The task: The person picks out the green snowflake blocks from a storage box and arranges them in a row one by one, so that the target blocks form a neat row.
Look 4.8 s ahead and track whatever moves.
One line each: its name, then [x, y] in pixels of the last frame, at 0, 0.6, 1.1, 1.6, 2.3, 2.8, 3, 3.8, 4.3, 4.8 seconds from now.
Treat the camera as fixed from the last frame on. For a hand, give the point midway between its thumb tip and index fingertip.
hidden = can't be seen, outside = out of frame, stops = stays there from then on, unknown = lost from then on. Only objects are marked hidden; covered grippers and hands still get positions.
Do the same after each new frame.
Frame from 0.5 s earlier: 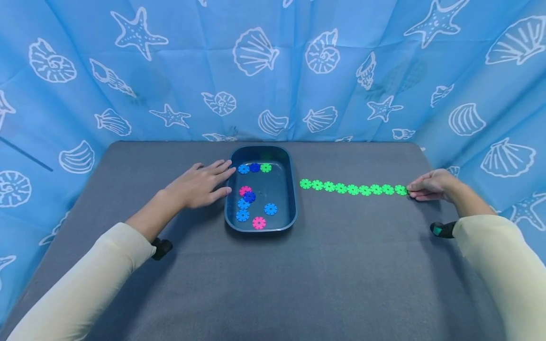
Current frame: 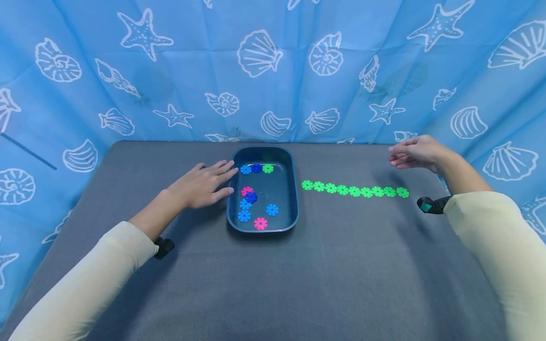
green snowflake block: [268, 169] [268, 169] [268, 169] [268, 169] [266, 169] [260, 168] [256, 168] [243, 166] [240, 165] [243, 172]
dark blue snowflake block: [257, 169] [257, 169] [257, 169] [257, 169] [257, 169] [249, 170] [246, 170] [241, 174] hidden hidden
light blue snowflake block: [246, 170] [246, 170] [246, 170] [246, 170] [246, 170] [242, 172] [241, 173] [240, 176] [245, 182] [245, 182]
right hand: [391, 152] [306, 140] [277, 153] [273, 156] [271, 161] [269, 165] [267, 165] [254, 166] [245, 165] [247, 166]

